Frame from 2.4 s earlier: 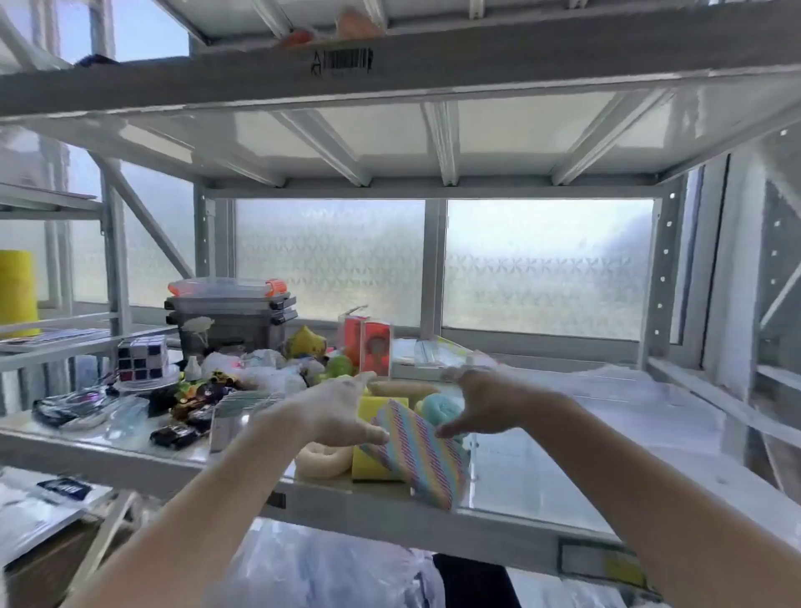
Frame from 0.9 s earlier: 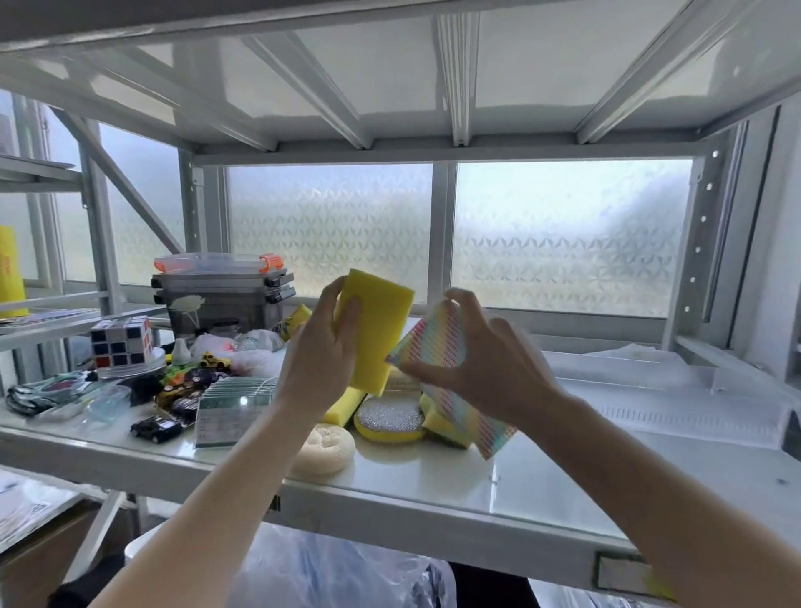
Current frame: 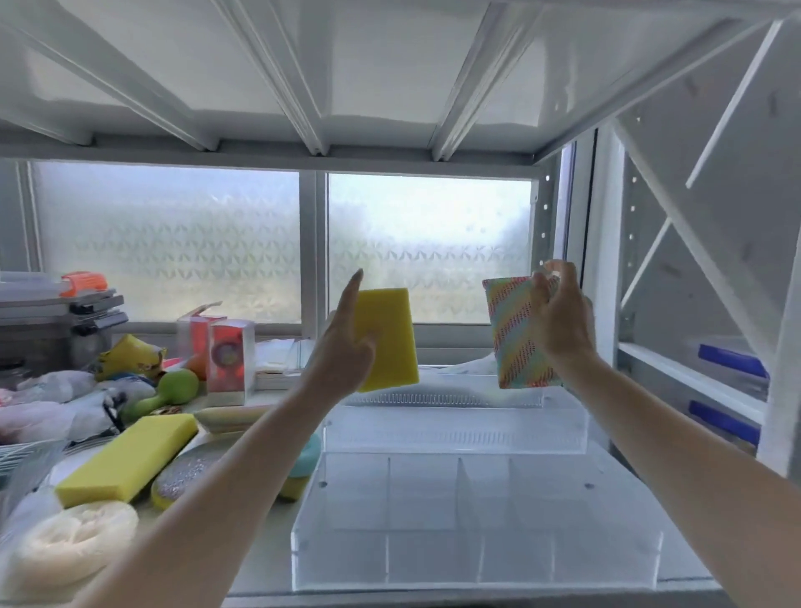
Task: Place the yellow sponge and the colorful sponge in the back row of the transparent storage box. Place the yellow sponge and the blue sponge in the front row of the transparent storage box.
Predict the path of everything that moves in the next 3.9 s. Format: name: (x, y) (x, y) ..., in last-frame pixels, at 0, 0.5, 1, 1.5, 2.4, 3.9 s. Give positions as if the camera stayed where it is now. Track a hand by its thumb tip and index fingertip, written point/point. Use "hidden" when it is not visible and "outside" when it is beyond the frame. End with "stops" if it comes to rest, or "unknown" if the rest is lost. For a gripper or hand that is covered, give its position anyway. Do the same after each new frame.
yellow rectangular sponge: (386, 338) (391, 375) (398, 392) (400, 395) (389, 392) (389, 392)
rainbow striped sponge: (522, 332) (509, 373) (511, 400) (514, 403) (502, 402) (502, 402)
yellow rectangular sponge: (130, 459) (130, 459) (130, 459) (130, 459) (130, 459) (317, 342)
blue round mesh sponge: (305, 456) (305, 456) (305, 456) (305, 456) (305, 456) (430, 442)
left hand: (368, 330)/(364, 264) (369, 364)/(393, 323) (386, 376)/(390, 338) (402, 383)/(411, 341) (171, 449)/(137, 392) (346, 349)/(301, 302)
right hand: (539, 268)/(543, 265) (469, 358)/(516, 327) (465, 381)/(520, 346) (467, 388)/(501, 356) (230, 485)/(241, 397) (391, 485)/(406, 400)

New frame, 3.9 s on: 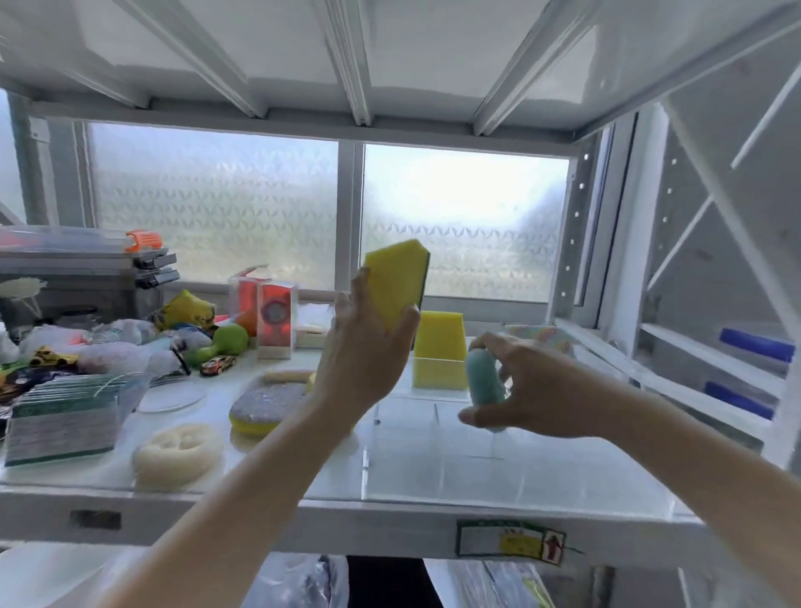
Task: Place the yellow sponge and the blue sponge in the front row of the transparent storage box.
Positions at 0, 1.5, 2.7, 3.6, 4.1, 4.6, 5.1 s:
yellow rectangular sponge: (396, 291) (443, 325) (436, 320) (445, 336) (437, 341) stops
blue round mesh sponge: (486, 384) (466, 432) (465, 435) (459, 433) (465, 441) (462, 438) (473, 445)
left hand: (411, 302)/(369, 259) (471, 330)/(400, 281) (460, 339)/(391, 292) (438, 347)/(416, 341) (427, 329)/(445, 288) (430, 330)/(433, 276) (446, 306)/(423, 250)
right hand: (451, 416)/(460, 350) (428, 436)/(451, 397) (427, 436)/(448, 400) (429, 437)/(446, 401) (426, 429)/(434, 404) (431, 424)/(434, 406) (409, 402)/(414, 365)

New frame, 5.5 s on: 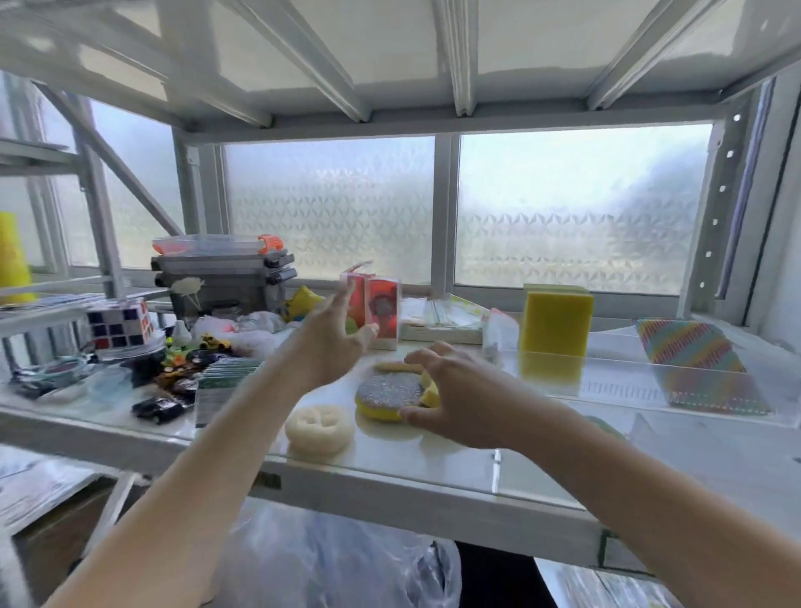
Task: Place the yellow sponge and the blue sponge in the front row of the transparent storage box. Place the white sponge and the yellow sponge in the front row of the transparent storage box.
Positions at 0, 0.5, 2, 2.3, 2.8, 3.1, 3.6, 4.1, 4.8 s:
cream round mesh sponge: (320, 427) (325, 431) (728, 401) (724, 407) (528, 395) (531, 430) (530, 435) stops
round yellow sponge with silver scouring face: (390, 395) (373, 391) outside outside outside (792, 399) (800, 440) (781, 462) (796, 465)
left hand: (376, 322)/(355, 273) (345, 448)/(338, 388) (783, 397)/(729, 375) (774, 408)/(713, 379) (565, 421)/(553, 402) (568, 433)/(559, 425) (549, 413)/(566, 391) (548, 423)/(572, 407) (545, 422)/(566, 405)
right hand: (393, 407)/(397, 349) (364, 419)/(371, 385) outside outside outside (797, 359)/(772, 318) outside (745, 433)/(770, 416) (756, 439)/(763, 388)

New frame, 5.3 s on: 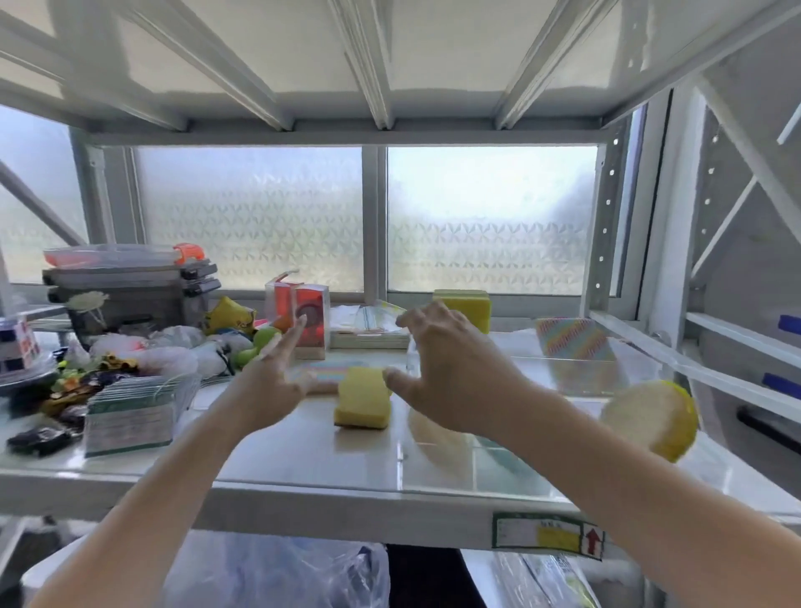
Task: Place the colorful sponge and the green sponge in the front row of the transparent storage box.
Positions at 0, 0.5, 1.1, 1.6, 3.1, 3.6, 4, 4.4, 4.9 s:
pastel rainbow striped sponge: (325, 376) (335, 377) (301, 340) (315, 311) (439, 333) (492, 332) (583, 287) (580, 327) (577, 337)
wavy green and yellow sponge: (363, 397) (362, 415) (344, 379) (460, 322) (572, 424) (572, 423) (570, 427) (571, 427) (579, 428)
left hand: (320, 374)/(309, 310) (323, 368)/(291, 357) (291, 342)/(286, 296) (316, 308)/(318, 283) (430, 330)/(436, 283) (487, 333)/(491, 297) (565, 279)/(562, 218) (565, 321)/(558, 280) (558, 311)/(558, 272)
right hand: (379, 362)/(395, 313) (346, 413)/(362, 394) (322, 379)/(344, 364) (430, 318)/(463, 272) (569, 380)/(582, 371) (576, 383)/(581, 374) (584, 387)/(591, 390) (571, 393)/(570, 356) (571, 384)/(573, 346)

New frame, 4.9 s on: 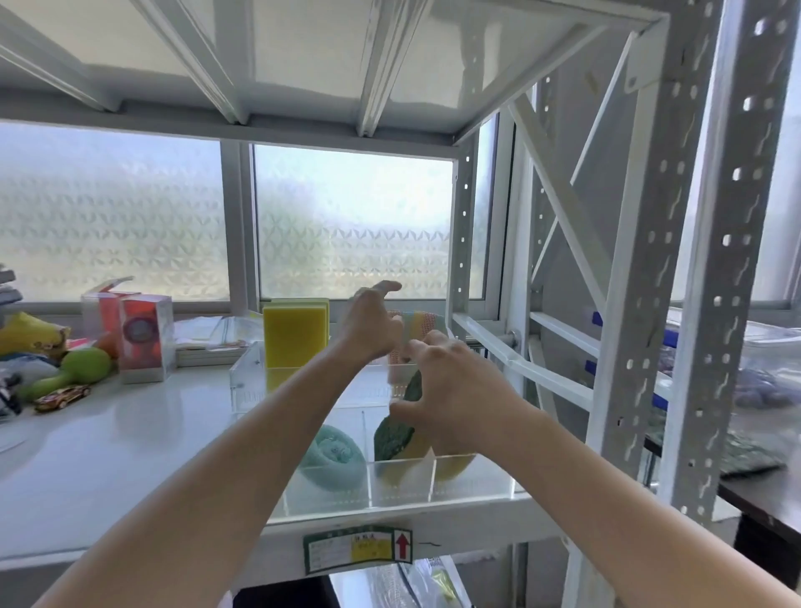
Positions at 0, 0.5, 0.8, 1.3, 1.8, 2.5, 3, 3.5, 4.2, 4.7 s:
pastel rainbow striped sponge: (417, 341) (406, 351) (410, 350) (415, 350) (419, 352) (415, 341) (403, 322) (410, 353) stops
left hand: (394, 317)/(397, 279) (292, 300)/(278, 251) (293, 330)/(275, 274) (377, 306)/(367, 239) (431, 329)/(422, 296) (422, 318)/(411, 313) (394, 325)/(372, 297) (392, 347)/(386, 319) (392, 354)/(386, 321) (393, 348)/(385, 325)
right hand: (383, 392)/(393, 352) (398, 327)/(424, 299) (401, 322)/(433, 297) (398, 323)/(437, 295) (444, 333)/(474, 297) (435, 340)/(456, 310) (433, 318)/(421, 294) (438, 341)/(423, 317) (439, 341)/(430, 319) (431, 354)/(424, 324)

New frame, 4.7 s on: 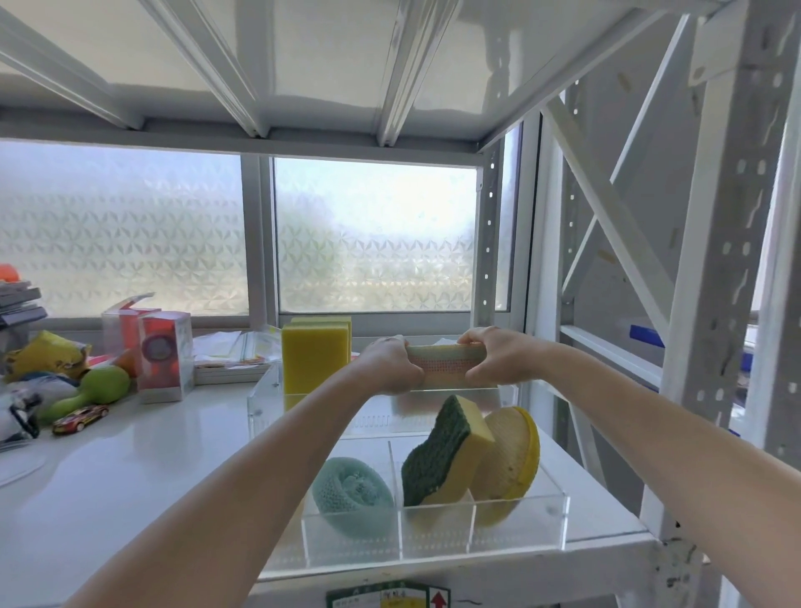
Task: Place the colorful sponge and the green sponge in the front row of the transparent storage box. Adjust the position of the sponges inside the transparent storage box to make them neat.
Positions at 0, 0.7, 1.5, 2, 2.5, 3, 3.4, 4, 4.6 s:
yellow rectangular sponge: (318, 321) (318, 321) (318, 321) (306, 310) (331, 349) (334, 352) (330, 352) (331, 350) (294, 350)
yellow rectangular sponge: (315, 361) (315, 361) (315, 361) (306, 363) (316, 385) (311, 389) (303, 389) (299, 389) (316, 383)
pastel rainbow striped sponge: (443, 374) (445, 378) (415, 387) stops
left hand: (421, 370)/(410, 344) (428, 362)/(414, 326) (320, 362)/(316, 300) (314, 352)/(303, 303) (305, 378)/(313, 322) (305, 375)/(310, 331) (299, 375)/(311, 340) (304, 372)/(311, 332) (429, 382)/(423, 325)
right hand: (463, 377)/(453, 343) (455, 367)/(451, 333) (321, 378)/(341, 316) (331, 387)/(321, 342) (344, 386)/(326, 338) (361, 387)/(349, 359) (356, 381)/(344, 356) (360, 373)/(353, 324) (464, 382)/(454, 331)

